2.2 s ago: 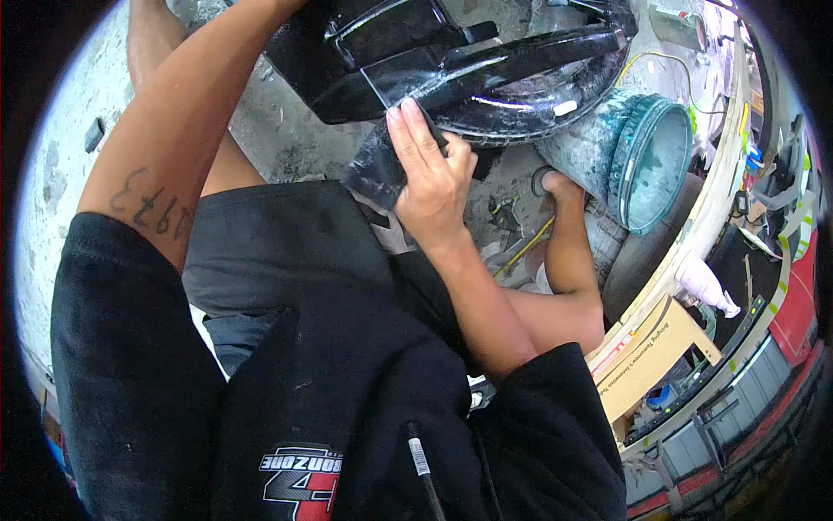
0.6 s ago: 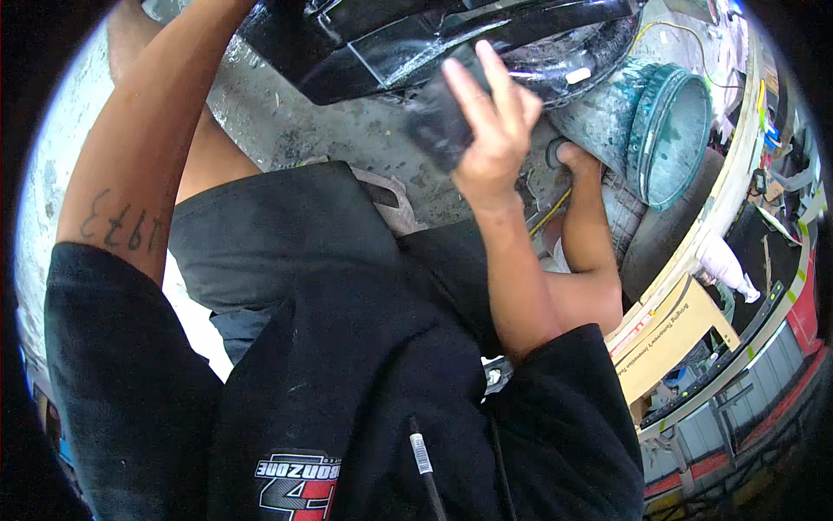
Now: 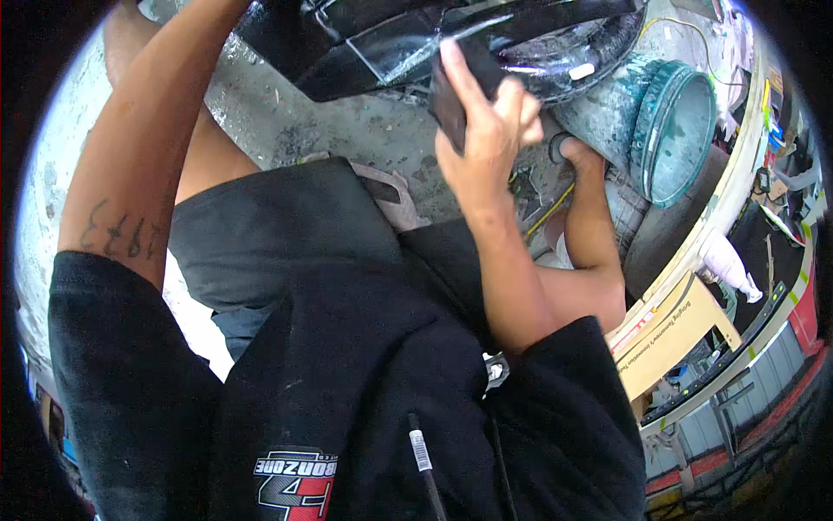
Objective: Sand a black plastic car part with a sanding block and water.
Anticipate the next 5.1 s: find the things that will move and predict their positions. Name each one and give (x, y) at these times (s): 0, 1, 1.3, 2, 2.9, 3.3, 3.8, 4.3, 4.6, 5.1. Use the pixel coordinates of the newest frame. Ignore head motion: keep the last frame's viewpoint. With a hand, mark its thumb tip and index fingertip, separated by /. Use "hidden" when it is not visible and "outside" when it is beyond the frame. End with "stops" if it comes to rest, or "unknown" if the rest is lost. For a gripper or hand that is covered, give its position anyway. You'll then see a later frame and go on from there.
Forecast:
black plastic car part: hidden (378, 27) (374, 32) (367, 36) (388, 19) (376, 24) (373, 29) outside outside outside
dark sandpaper sheet: (458, 91) (453, 95) (447, 82) (423, 94) (454, 103) (410, 110) (419, 99) (446, 75) (531, 43) (613, 18)
right hand: (450, 125)/(444, 53) (468, 103)/(443, 51) (460, 100)/(443, 52) (444, 101)/(427, 58) (477, 99)/(493, 50) (453, 92)/(448, 52) (419, 107)/(417, 70) (458, 77)/(467, 48) (529, 57)/(531, 23) (575, 43)/(587, 15)

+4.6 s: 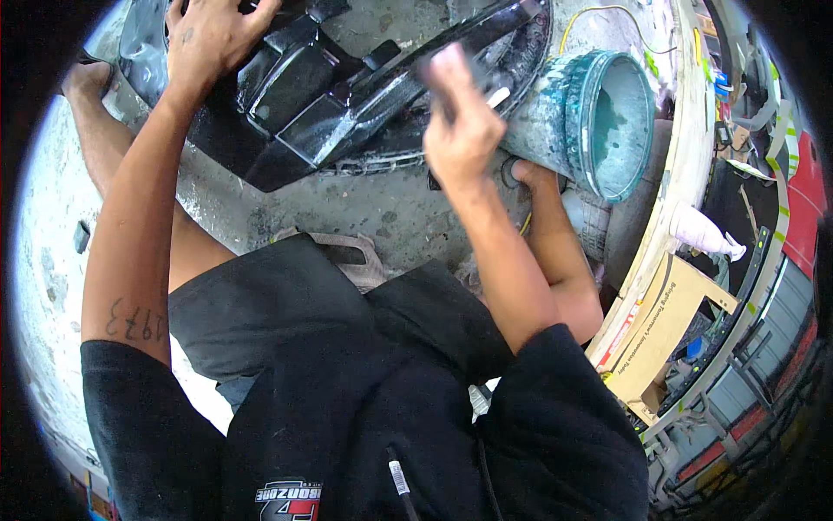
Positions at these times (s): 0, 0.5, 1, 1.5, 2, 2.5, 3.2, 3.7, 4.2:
black plastic car part: (306, 78) (315, 64) (310, 65) (310, 67) (306, 66) (307, 67) outside stops
dark sandpaper sheet: (439, 89) (510, 35) (421, 115) (499, 33) (438, 93) (498, 41) (593, 107) (546, 108) (534, 14)
left hand: outside outside outside outside outside outside (270, 7)/outside (471, 84)/(477, 9) (470, 13)/outside
right hand: (442, 101)/(432, 70) (482, 73)/(484, 42) (447, 87)/(439, 61) (479, 57)/(480, 34) (459, 70)/(454, 47) (486, 62)/(484, 30) (584, 108)/(581, 113) (535, 111)/(532, 112) (555, 18)/outside

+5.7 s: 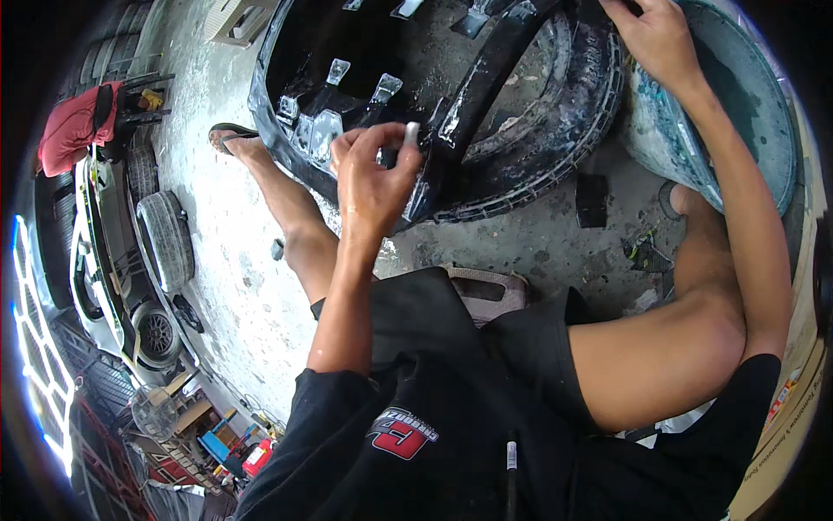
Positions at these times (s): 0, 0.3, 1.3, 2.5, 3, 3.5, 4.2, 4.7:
black plastic car part: (371, 91) (367, 88) (391, 65) (403, 87) (386, 92) (391, 75) (292, 113) (277, 102)
dark sandpaper sheet: (625, 7) (625, 9) outside hidden (588, 9) (520, 45) (581, 65) (674, 94)
small white sanding block: (411, 134) (436, 125) outside (593, 239) stops
left hand: (427, 146)/(416, 133) (430, 143)/(428, 133) (515, 0)/(503, 2) (507, 186)/(529, 149) (287, 163)/(254, 162) (235, 119)/(218, 132) (103, 166)/(109, 157) (84, 211)/(96, 196)
right hand: outside outside (600, 6)/outside (590, 11)/outside (591, 12)/outside (519, 48)/(511, 46) (562, 36)/(550, 35) (679, 98)/(674, 87)

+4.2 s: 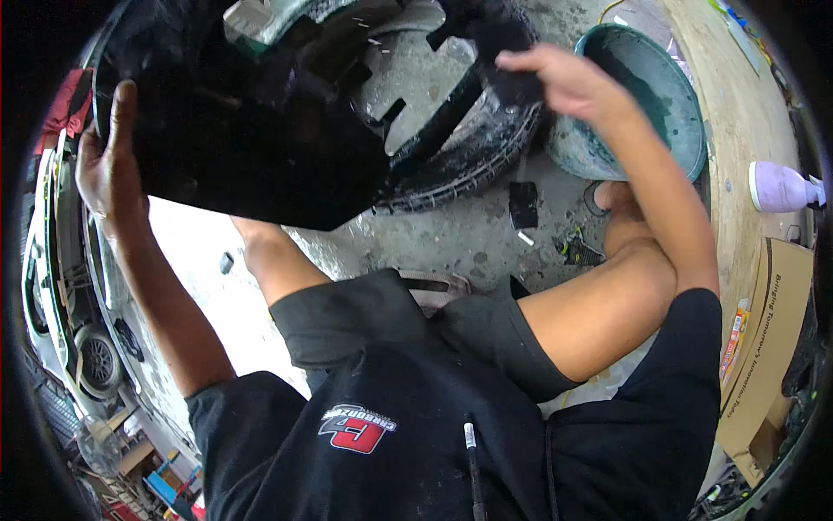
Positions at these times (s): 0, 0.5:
black plastic car part: (273, 111) (278, 90)
dark sandpaper sheet: (514, 81) (596, 111)
left hand: (127, 90)/(120, 98) (118, 100)/(112, 113)
right hand: (502, 59)/(493, 59) (600, 113)/(596, 105)

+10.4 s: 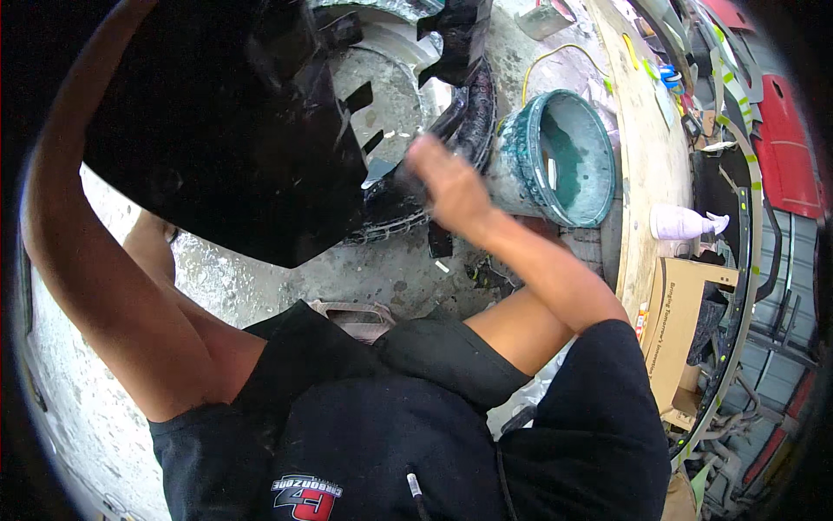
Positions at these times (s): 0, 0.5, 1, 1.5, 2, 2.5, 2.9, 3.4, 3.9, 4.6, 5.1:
black plastic car part: hidden hidden (272, 111) (261, 121) (261, 108) (255, 129) (247, 144) (253, 64) outside outside outside
dark sandpaper sheet: (414, 176) (450, 140) (405, 195) (431, 146) (425, 160) (405, 212) (399, 201) (411, 173) (242, 318) (212, 347) (219, 363)
right hand: (432, 176)/(417, 153) (444, 163)/(436, 135) (432, 180)/(411, 153) (438, 168)/(425, 137) (437, 167)/(424, 139) (431, 192)/(404, 169) (421, 206)/(404, 167) (413, 197)/(396, 168) (296, 330)/(228, 280) (266, 348)/(229, 309) (259, 352)/(247, 301)

